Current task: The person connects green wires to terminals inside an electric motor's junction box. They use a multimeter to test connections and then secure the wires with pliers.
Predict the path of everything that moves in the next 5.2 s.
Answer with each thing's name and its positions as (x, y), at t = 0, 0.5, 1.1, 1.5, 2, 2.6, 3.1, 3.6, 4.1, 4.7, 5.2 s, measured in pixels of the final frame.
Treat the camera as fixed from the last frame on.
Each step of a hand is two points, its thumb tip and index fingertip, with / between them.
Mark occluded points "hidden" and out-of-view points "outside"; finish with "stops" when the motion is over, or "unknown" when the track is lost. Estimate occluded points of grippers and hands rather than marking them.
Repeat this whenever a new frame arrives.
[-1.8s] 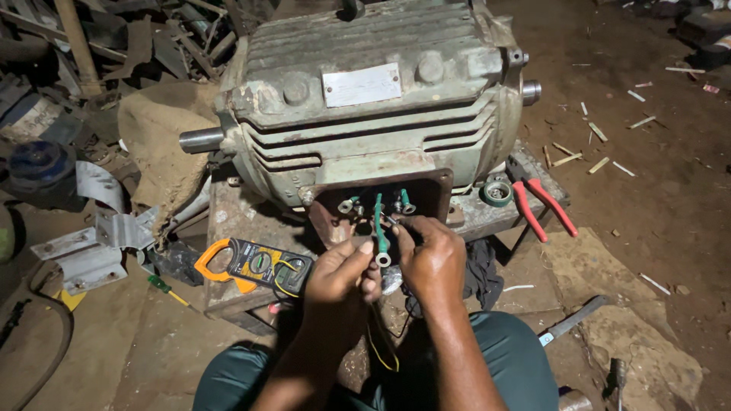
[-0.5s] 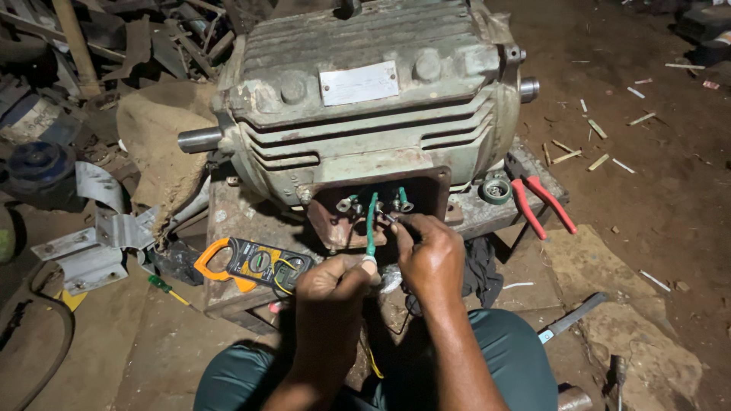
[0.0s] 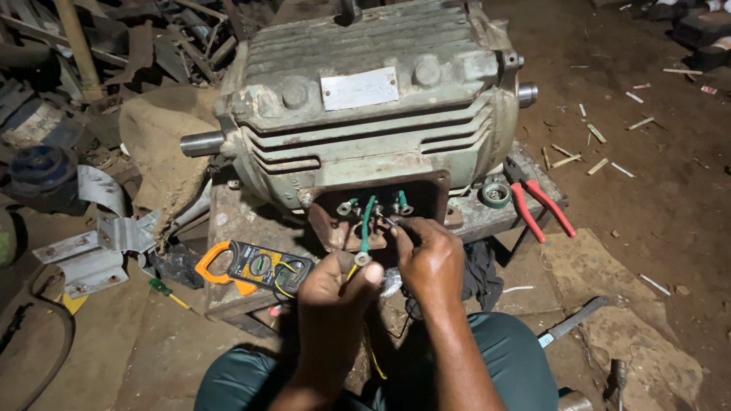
long green wire with ring lug: (365, 228) (378, 230) (356, 227) (342, 222) (351, 222) (380, 229) (362, 227) (371, 227) stops
short green wire with ring lug: (403, 202) (403, 202) hidden hidden hidden hidden (419, 200) stops
test probe with yellow lead: (351, 274) (328, 280) hidden hidden hidden (346, 240) hidden hidden hidden hidden (359, 224)
test probe with black lead: (397, 227) (415, 245) (382, 248) (383, 239) (401, 233) (408, 235) (451, 225) (457, 230) (420, 244) (410, 235) (419, 234)
left hand: (371, 268)/(374, 276) (344, 272)/(342, 260) (365, 229)/(354, 205) (353, 209)/(346, 204) (360, 209)/(355, 207) (363, 235)/(374, 217) (363, 246)/(367, 234) (300, 261)/(309, 250) (273, 266)/(277, 257) (320, 259)/(324, 250) (369, 217)/(355, 217)
right hand: (397, 229)/(404, 221) (419, 250)/(422, 208) (374, 245)/(370, 204) (363, 243)/(361, 203) (381, 233)/(379, 222) (384, 229)/(385, 200) (432, 213)/(434, 198) (436, 226)/(437, 207) (412, 251)/(414, 240) (395, 238)/(398, 224) (402, 231)/(411, 218)

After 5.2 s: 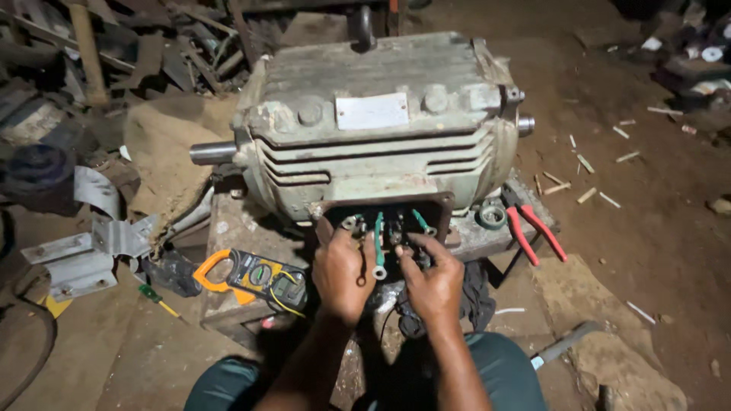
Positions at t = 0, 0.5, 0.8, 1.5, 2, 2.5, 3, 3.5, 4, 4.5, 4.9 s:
test probe with black lead: (418, 253) (409, 254) (387, 263) (387, 264) (392, 260) (385, 260) (385, 261) (379, 258) (390, 259) (397, 258) (404, 250)
left hand: (371, 235)/(356, 233) (370, 232)/(356, 238) (362, 237)/(353, 243) (361, 241)/(355, 241) (367, 240)/(360, 240) (365, 248)/(361, 243) (365, 257)/(367, 247) (363, 253)/(363, 236) (363, 249)/(368, 240) (374, 259)/(372, 240) (362, 248)/(364, 239)
right hand: (401, 250)/(410, 238) (392, 249)/(398, 237) (374, 265)/(375, 240) (375, 263)/(377, 242) (382, 258)/(385, 238) (376, 255)/(378, 240) (377, 254)/(376, 243) (371, 254)/(370, 239) (373, 259)/(379, 242) (380, 253)/(376, 239) (380, 243)/(378, 238)

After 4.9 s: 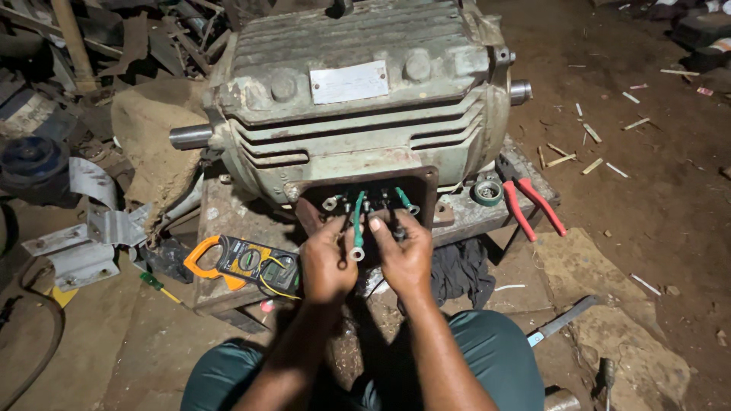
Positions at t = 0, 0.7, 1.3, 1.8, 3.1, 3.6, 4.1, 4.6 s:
test probe with yellow lead: (345, 231) (341, 222) (344, 220) (354, 228) (350, 220) (351, 212) (351, 219) hidden
test probe with black lead: (396, 229) (391, 224) (392, 226) (399, 228) (398, 222) (398, 228) (397, 223) (453, 225)
left hand: (352, 229)/(355, 220) (350, 210)/(346, 215) (356, 213)/(355, 217) (367, 221)/(356, 223) (360, 210)/(357, 214) (359, 209)/(347, 215) (366, 212)/(375, 219) (380, 200)/(377, 220)
right hand: (371, 223)/(369, 218) (367, 214)/(368, 213) (375, 215)/(378, 213) (380, 214)/(390, 220) (376, 212)/(390, 221) (378, 219)/(385, 216) (373, 211)/(385, 220) (424, 219)/(430, 209)

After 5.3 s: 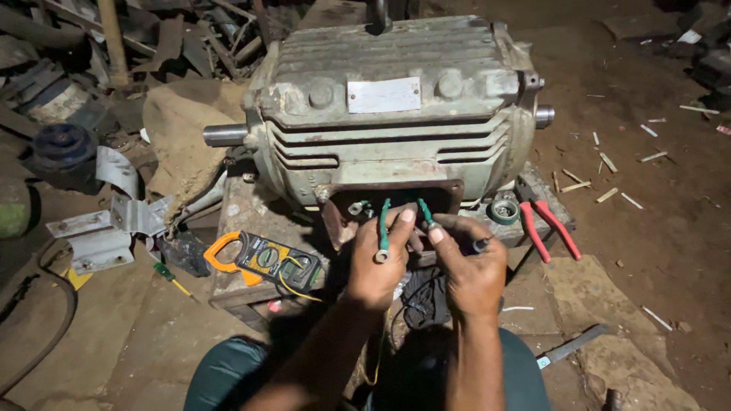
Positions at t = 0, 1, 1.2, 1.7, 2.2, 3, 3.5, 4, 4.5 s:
short green wire with ring lug: (359, 207) (359, 205) (360, 208) (374, 203) (367, 210) stops
test probe with black lead: (468, 242) (455, 240) (456, 241) (454, 242) (479, 239) (465, 243) (445, 246) (440, 255) (410, 270)
left hand: (409, 212)/(421, 220) (360, 224)/(356, 214) (363, 221)/(349, 200) (377, 201)/(382, 202) (329, 249)/(343, 227) (365, 229)/(366, 229) (366, 221)/(361, 226) (365, 228)/(371, 222) (364, 231)/(369, 227)
right hand: (433, 232)/(436, 222) (423, 228)/(431, 224) (425, 231)/(436, 211) (428, 234)/(433, 217) (482, 243)/(478, 227) (470, 249)/(470, 241) (452, 255)/(451, 244) (443, 263)/(443, 255) (418, 277)/(416, 270)

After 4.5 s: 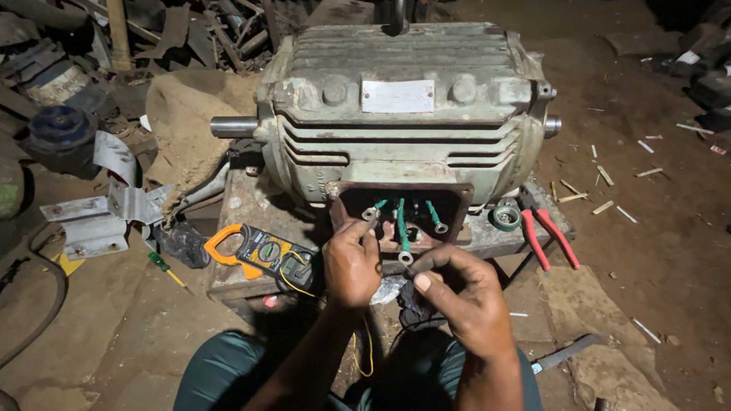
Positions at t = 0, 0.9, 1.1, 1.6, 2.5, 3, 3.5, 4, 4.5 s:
long green wire with ring lug: (402, 229) (402, 229) (402, 229) (402, 229) (404, 230) (415, 232) (417, 232) (417, 231) (405, 233)
test probe with black lead: (413, 272) (458, 245) (454, 243) (440, 256) (420, 266) (437, 272) (438, 271) (439, 270) hidden
right hand: (421, 279)/(419, 271) (448, 239)/(450, 244) (447, 233)/(448, 243) (440, 260)/(444, 264) (412, 266)/(414, 274) (428, 273)/(432, 277) (429, 270)/(433, 277) (431, 270)/(437, 276) (409, 280)/(404, 281)

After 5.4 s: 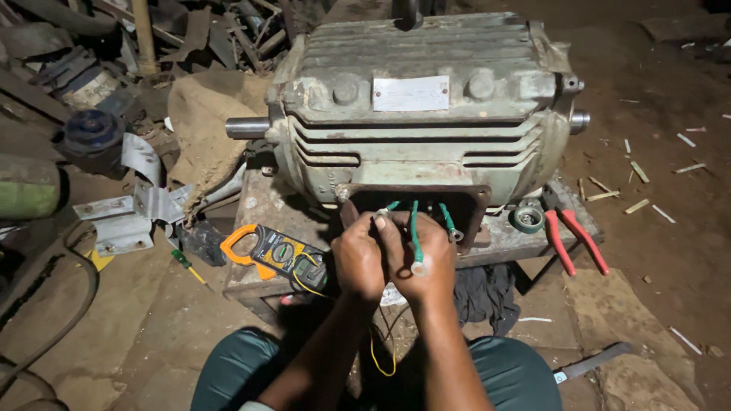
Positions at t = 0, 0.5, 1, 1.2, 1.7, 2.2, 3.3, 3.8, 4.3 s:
long green wire with ring lug: (415, 236) (415, 236) (415, 236) (415, 236) (415, 236) (415, 236) (415, 236) (415, 236) (395, 223)
test probe with yellow lead: (375, 229) (380, 231) (376, 238) (373, 271) (408, 281) (417, 295) (415, 300) hidden hidden
test probe with black lead: hidden hidden (394, 250) (402, 270) (421, 280) (422, 287) (421, 294) hidden hidden
left hand: (369, 224)/(380, 219) (371, 236)/(383, 220) (376, 241)/(382, 231) (381, 264)/(384, 261) (396, 270)/(396, 271) outside (393, 218)/(389, 202) (399, 212)/(395, 198) (420, 198)/(404, 211)
right hand: (380, 218)/(386, 218) (391, 225)/(397, 228) (393, 236)/(402, 234) (402, 269)/(404, 252) (405, 297)/(409, 271) (416, 303)/(416, 282) (406, 307)/(417, 280) (428, 287)/(440, 260) (422, 298)/(442, 274)

